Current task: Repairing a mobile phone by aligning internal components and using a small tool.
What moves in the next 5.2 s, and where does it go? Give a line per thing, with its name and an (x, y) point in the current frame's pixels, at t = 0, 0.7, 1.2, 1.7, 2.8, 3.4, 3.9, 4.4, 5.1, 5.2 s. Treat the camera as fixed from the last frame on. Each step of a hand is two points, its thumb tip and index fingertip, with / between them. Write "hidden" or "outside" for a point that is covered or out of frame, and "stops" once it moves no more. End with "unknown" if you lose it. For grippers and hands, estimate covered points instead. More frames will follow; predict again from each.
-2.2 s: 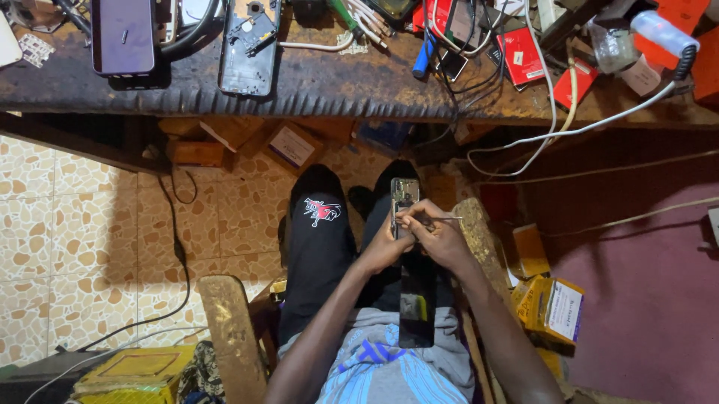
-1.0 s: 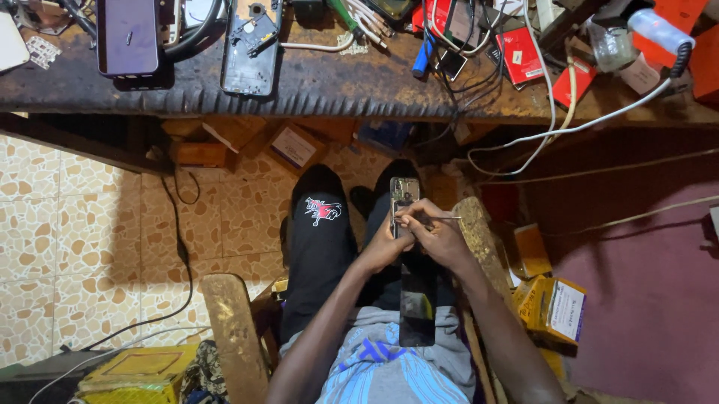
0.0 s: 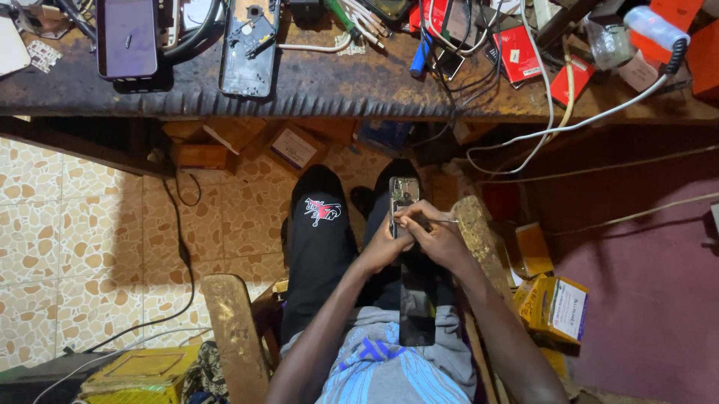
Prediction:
metal tweezers: (435, 219) (443, 220) (441, 222) (441, 220) (443, 217) (392, 212) (404, 208) (420, 223) (439, 217) (438, 216)
left hand: (416, 231)/(409, 212) (421, 228)/(412, 198) (416, 232)/(410, 195) (414, 230)/(413, 200) (422, 232)/(409, 193) (415, 234)/(414, 206) (417, 233)/(413, 203) (419, 229)/(401, 191) (412, 225)/(410, 200) (414, 228)/(412, 204)
right hand: (398, 217)/(398, 214) (409, 217)/(411, 217) (404, 218)/(408, 215) (403, 218)/(406, 216) (407, 213)/(409, 214) (395, 222)/(400, 218) (402, 215)/(401, 220) (417, 204)/(408, 211) (404, 217)/(400, 209) (405, 216)/(399, 209)

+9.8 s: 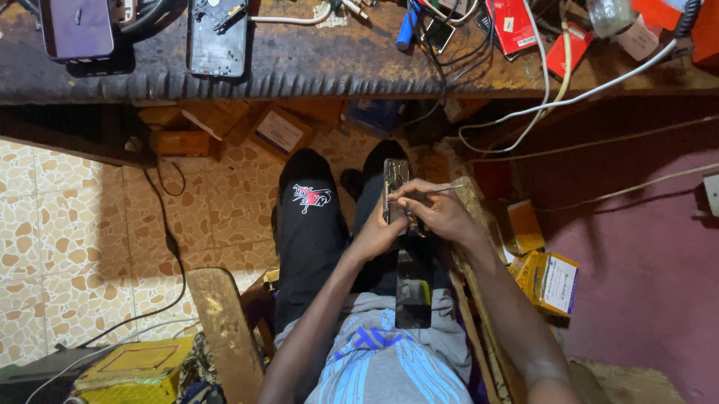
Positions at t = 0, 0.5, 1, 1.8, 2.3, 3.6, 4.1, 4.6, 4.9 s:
opened smartphone with dangling screen: (395, 182) (396, 183) (395, 184) (395, 183) (395, 185) (392, 201) stops
metal tweezers: (433, 191) (434, 192) (434, 196) (432, 193) (431, 195) (453, 258) (442, 251) (451, 239) (439, 162)
left hand: (408, 214)/(403, 189) (408, 217)/(405, 189) (409, 218)/(409, 190) (405, 218)/(403, 188) (407, 219)/(403, 189) (407, 216)/(399, 202) (402, 205)/(416, 209) (408, 198)/(404, 195) (416, 198)/(408, 195)
right hand: (397, 200)/(392, 197) (397, 201)/(393, 197) (398, 202)/(394, 199) (396, 200)/(392, 196) (395, 203)/(393, 199) (435, 265)/(439, 258) (424, 265)/(423, 259) (435, 249)/(434, 243) (424, 178)/(424, 166)

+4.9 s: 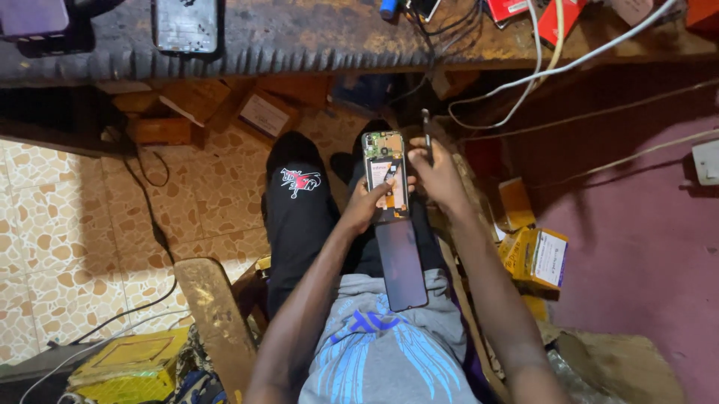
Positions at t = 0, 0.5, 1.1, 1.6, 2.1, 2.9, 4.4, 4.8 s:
metal tweezers: (428, 137) (414, 130) (432, 162) (422, 182) stops
left hand: (405, 174)/(398, 172) (393, 179)/(385, 177) (380, 171)/(397, 174) (368, 168)/(400, 171) (367, 168)/(398, 168) (362, 166)/(399, 168) (371, 169)/(402, 171) (371, 169)/(402, 172)
right hand: (413, 153)/(413, 142) (395, 154)/(396, 147) (421, 184)/(415, 179) (418, 196)/(414, 197) (417, 192)/(413, 201) (414, 197)/(410, 197) stops

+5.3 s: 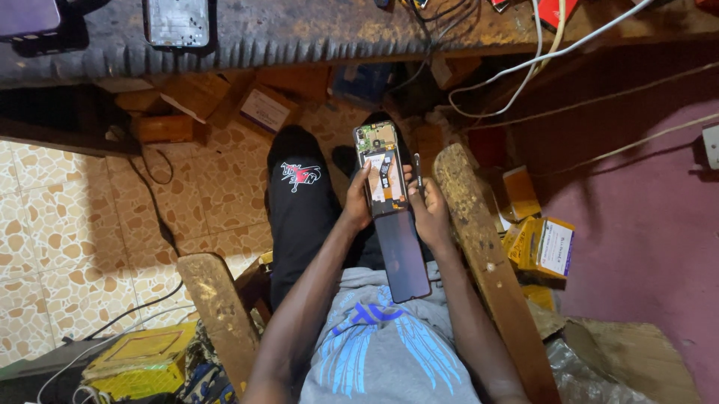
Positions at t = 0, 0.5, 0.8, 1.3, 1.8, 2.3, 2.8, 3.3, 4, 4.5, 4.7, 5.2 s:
left hand: (369, 161)/(401, 163) (369, 160)/(402, 163) (371, 161)/(402, 163) (374, 161)/(402, 164) (392, 161)/(393, 163) stops
right hand: (412, 188)/(408, 187) (412, 189)/(409, 188) (411, 188)/(409, 187) (413, 187)/(409, 186) (413, 183)/(408, 186) (416, 182)/(410, 187) (426, 181)/(411, 187) (418, 184)/(409, 187) (418, 184)/(409, 186) (415, 181)/(407, 184) stops

